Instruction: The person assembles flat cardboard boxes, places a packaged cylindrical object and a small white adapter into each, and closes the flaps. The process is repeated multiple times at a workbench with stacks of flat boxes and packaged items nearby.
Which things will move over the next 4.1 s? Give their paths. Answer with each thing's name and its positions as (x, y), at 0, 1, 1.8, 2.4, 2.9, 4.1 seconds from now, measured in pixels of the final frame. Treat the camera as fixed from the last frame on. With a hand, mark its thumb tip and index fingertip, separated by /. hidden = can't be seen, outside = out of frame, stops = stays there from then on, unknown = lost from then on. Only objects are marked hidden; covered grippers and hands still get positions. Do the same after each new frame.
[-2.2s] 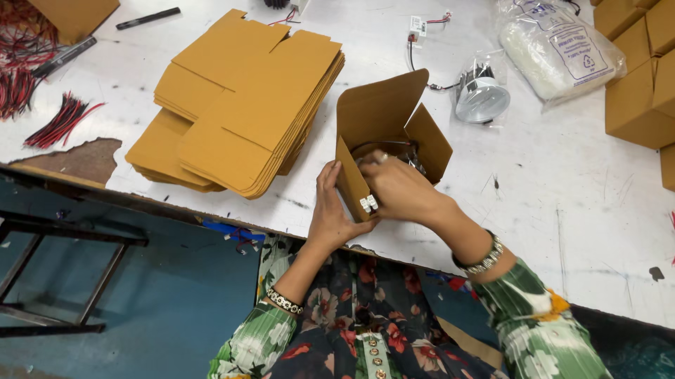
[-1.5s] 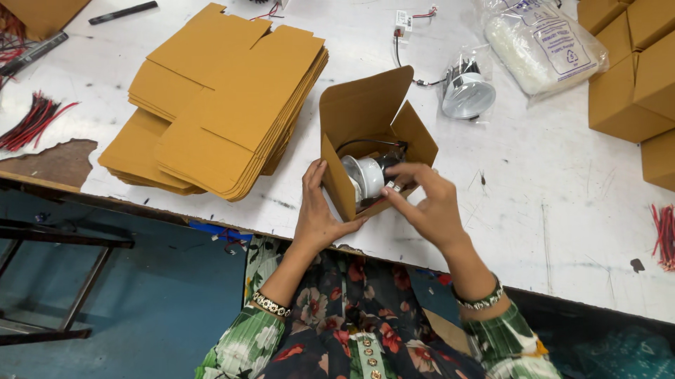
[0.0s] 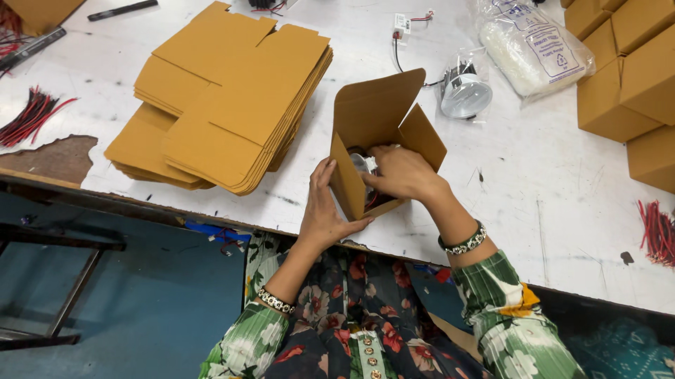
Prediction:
brown cardboard box: (382, 163) (383, 173) (383, 182) (388, 178) (385, 176) (389, 165)
plastic-wrapped cylindrical LED light: (369, 168) (394, 198) (393, 203) hidden hidden hidden
left hand: (371, 221)/(333, 161) (382, 169)/(346, 119) (353, 147)/(363, 143) (373, 217)/(375, 172) (371, 199)/(371, 179) (339, 173)/(316, 142)
right hand: (361, 176)/(373, 155) (396, 166)/(404, 139) (415, 154)/(412, 151) (397, 217)/(402, 168) (402, 202)/(401, 178) (399, 203)/(416, 160)

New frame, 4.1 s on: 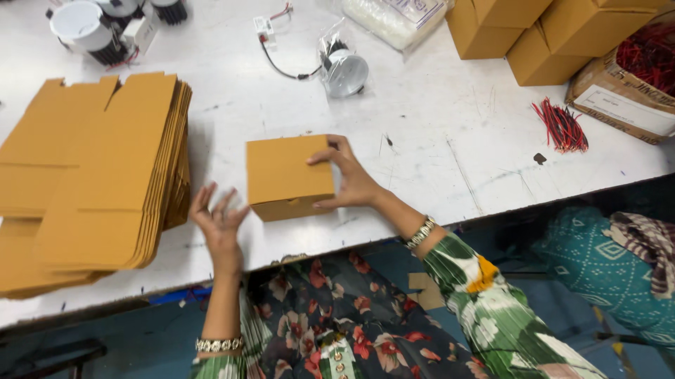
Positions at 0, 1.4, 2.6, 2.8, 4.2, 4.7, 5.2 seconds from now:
brown cardboard box: (90, 168) (90, 168) (356, 130) (335, 162) (291, 168) (286, 174) (290, 186)
left hand: (238, 208)/(203, 187) (162, 242)/(134, 236) (283, 255)/(247, 227) (272, 239)/(228, 203) (272, 237)/(279, 217) (275, 209)/(277, 203) (289, 205)/(288, 202)
right hand: (317, 207)/(313, 161) (376, 200)/(379, 179) (392, 146)/(404, 137) (364, 155)/(368, 126) (336, 195)/(322, 106) (338, 196)/(314, 120) (299, 217)/(300, 149)

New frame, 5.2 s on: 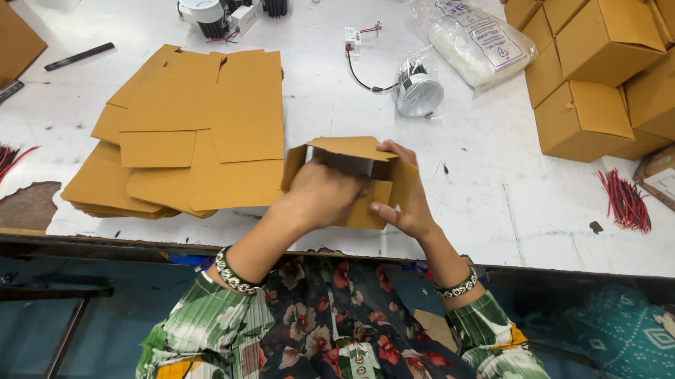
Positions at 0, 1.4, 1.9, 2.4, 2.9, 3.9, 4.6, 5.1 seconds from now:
brown cardboard box: (353, 181) (372, 202) (370, 205) (356, 203) (361, 204) (355, 175) stops
left hand: (361, 194)/(358, 192) (353, 201)/(333, 146) (338, 205)/(340, 172) (333, 195)/(330, 173) (345, 186)/(339, 157) (333, 206)/(351, 181) (340, 210)/(345, 181) (341, 201)/(344, 179)
right hand: (372, 206)/(391, 145) (402, 208)/(423, 148) (400, 204)/(414, 144) (427, 265)/(398, 159) (381, 199)/(393, 167) (379, 208)/(372, 188) (375, 205)/(371, 184) (380, 200)/(375, 183)

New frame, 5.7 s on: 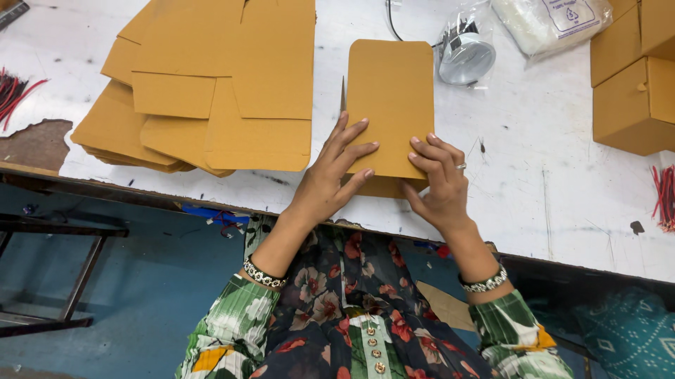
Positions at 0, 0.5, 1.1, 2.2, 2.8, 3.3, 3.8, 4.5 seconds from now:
brown cardboard box: (389, 137) (420, 150) (356, 148) (359, 126) (383, 140) (395, 153) (398, 148) (407, 153)
plastic-wrapped cylindrical LED light: (465, 55) (465, 55) (465, 55) (439, 130) (442, 128) (379, 164) (391, 160) (391, 160)
small white adapter with wires: outside outside outside (429, 42) (425, 192) (445, 228) (452, 221) (508, 194)
left hand: (371, 171)/(376, 146) (359, 182)/(371, 156) (303, 171)/(306, 156) (386, 193)/(308, 152) (376, 203)/(334, 123) (367, 212)/(335, 127) (372, 210)/(340, 124) (376, 213)/(346, 126)
right hand: (399, 177)/(411, 155) (482, 157)/(461, 130) (493, 116)/(489, 103) (424, 161)/(472, 99) (429, 183)/(471, 99) (389, 192)/(382, 137) (464, 223)/(473, 192) (503, 214)/(544, 166)

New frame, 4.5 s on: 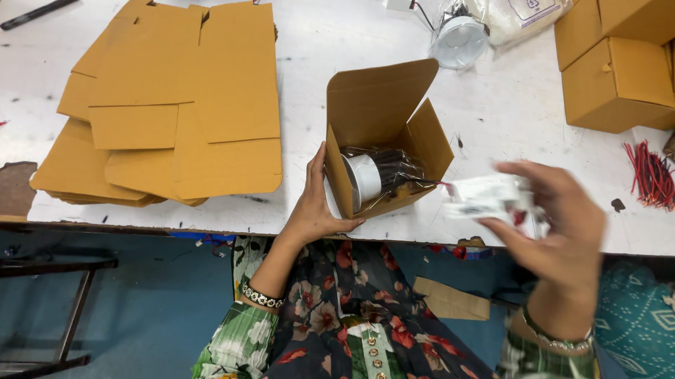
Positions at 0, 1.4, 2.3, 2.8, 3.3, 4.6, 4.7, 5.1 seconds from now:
small white adapter with wires: (485, 197) (343, 164) hidden hidden hidden hidden hidden hidden
left hand: (363, 225)/(322, 143) (358, 227)/(318, 144) (357, 224)/(320, 143) (358, 224)/(320, 144) (339, 204)/(313, 136) (354, 176)/(350, 176) stops
right hand: (483, 216)/(515, 167) (349, 184)/(345, 154) (375, 179)/(372, 162) (384, 146)/(388, 148) (450, 114)/(449, 102) (386, 173)/(367, 146) (378, 180)/(368, 162) (373, 177)/(373, 166)

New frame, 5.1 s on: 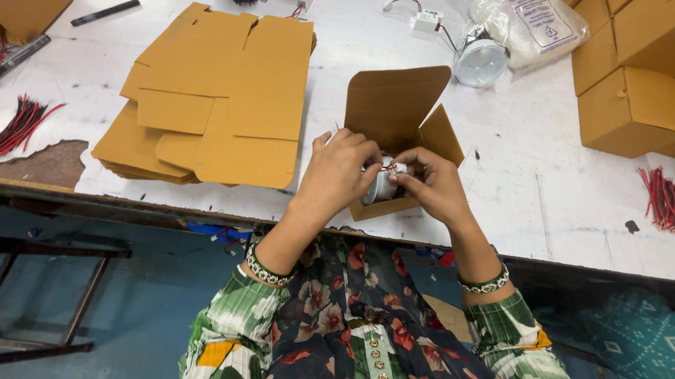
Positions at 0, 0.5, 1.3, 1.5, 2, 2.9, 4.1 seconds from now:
brown cardboard box: (399, 163) (399, 163) (399, 163) (399, 163) (399, 163) (405, 168) (383, 193)
left hand: (376, 168)/(372, 166) (383, 162)/(377, 158) (384, 173)/(377, 170) (386, 177)/(379, 172) (391, 178)/(384, 159) (386, 172)/(352, 133) (358, 206)/(373, 171)
right hand: (392, 176)/(393, 165) (398, 171)/(398, 168) (395, 180)/(399, 173) (394, 181)/(398, 174) (403, 183)/(399, 167) (403, 221)/(395, 200) (424, 217)/(414, 163)

